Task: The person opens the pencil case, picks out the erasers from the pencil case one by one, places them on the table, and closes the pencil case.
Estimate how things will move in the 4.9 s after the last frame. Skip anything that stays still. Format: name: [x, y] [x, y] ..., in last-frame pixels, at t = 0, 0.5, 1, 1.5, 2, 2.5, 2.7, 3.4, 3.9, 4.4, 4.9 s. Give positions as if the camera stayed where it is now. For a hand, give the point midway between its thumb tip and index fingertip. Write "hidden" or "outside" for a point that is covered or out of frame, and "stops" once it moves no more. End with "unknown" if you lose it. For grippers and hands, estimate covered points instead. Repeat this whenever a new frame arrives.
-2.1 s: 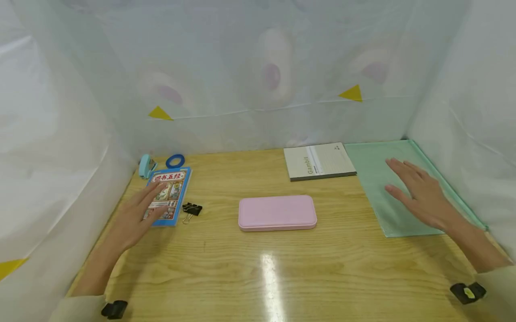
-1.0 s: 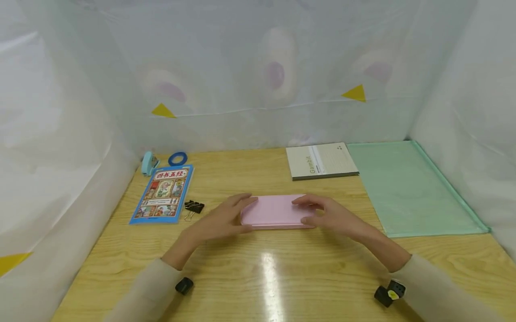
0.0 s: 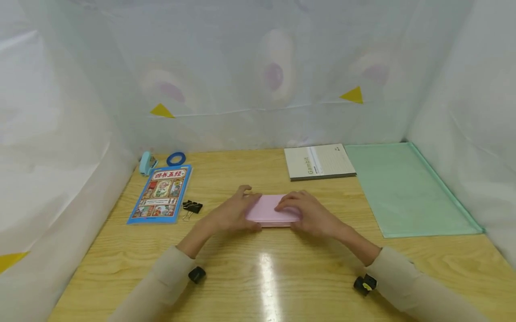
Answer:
pink pencil case: [274, 210] [271, 205] [268, 202] [268, 201] [268, 201] [274, 205] [275, 206] [274, 204] [274, 196] stops
left hand: [264, 210] [259, 201] [260, 196] [259, 196] [258, 196] [258, 202] [258, 205] [244, 201] [248, 201] [249, 203] [249, 206]
right hand: [286, 218] [281, 211] [281, 206] [282, 204] [281, 203] [294, 206] [294, 207] [296, 184] [304, 165] [311, 169] [298, 191]

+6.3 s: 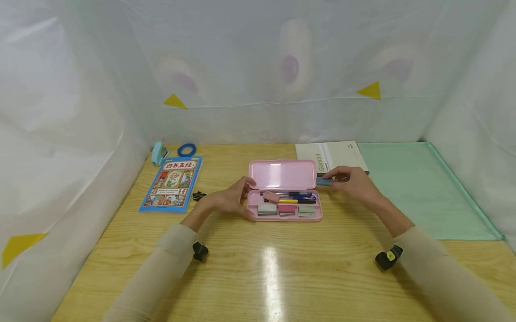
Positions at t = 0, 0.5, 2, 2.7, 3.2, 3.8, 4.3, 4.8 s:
light pink eraser: [271, 197] [271, 197] [271, 197] [272, 198] [296, 185] [343, 179] [353, 184] hidden
right hand: [329, 182] [337, 183] [275, 196] [274, 200] [300, 186] [346, 179] [360, 179] [333, 188]

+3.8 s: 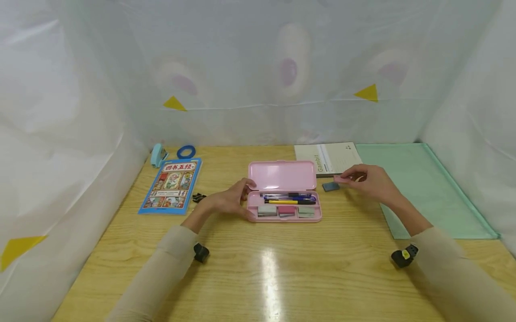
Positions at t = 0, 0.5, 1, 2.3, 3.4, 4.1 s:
light pink eraser: [342, 180] [351, 184] hidden [352, 184] stops
pale green eraser: [306, 210] [306, 210] [306, 210] [305, 210] [306, 211] [321, 196]
right hand: [344, 180] [358, 180] [332, 188] [310, 212] [311, 216] [327, 197]

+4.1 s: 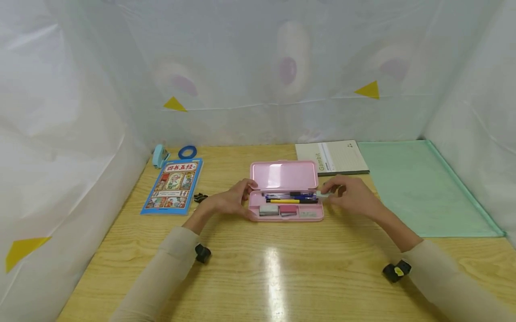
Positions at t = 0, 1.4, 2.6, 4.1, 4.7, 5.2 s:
pale green eraser: [322, 195] hidden [337, 194] stops
pale green eraser: [308, 214] [308, 214] [307, 214] [316, 212] [319, 207] [352, 190]
right hand: [328, 196] [323, 200] [310, 215] [326, 205] [327, 204] [360, 187]

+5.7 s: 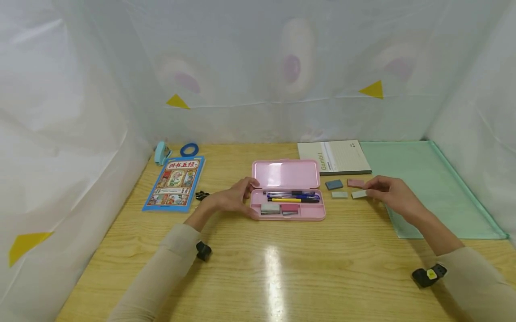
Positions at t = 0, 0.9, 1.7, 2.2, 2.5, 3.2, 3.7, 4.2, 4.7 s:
hot pink eraser: [289, 207] [289, 207] [289, 207] [293, 207] [306, 201] [343, 202] stops
right hand: [368, 190] [328, 190] [294, 209] [299, 209] [312, 203] [348, 203] [344, 201] [324, 200] [298, 208]

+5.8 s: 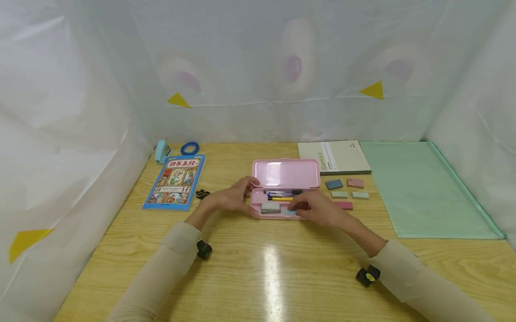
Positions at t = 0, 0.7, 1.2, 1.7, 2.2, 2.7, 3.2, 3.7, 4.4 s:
light blue eraser: [291, 212] [291, 210] [316, 202] [355, 200] [364, 207] stops
right hand: [294, 211] [295, 207] [321, 201] [359, 198] [367, 204] [363, 198] [328, 194] [289, 202] [275, 208]

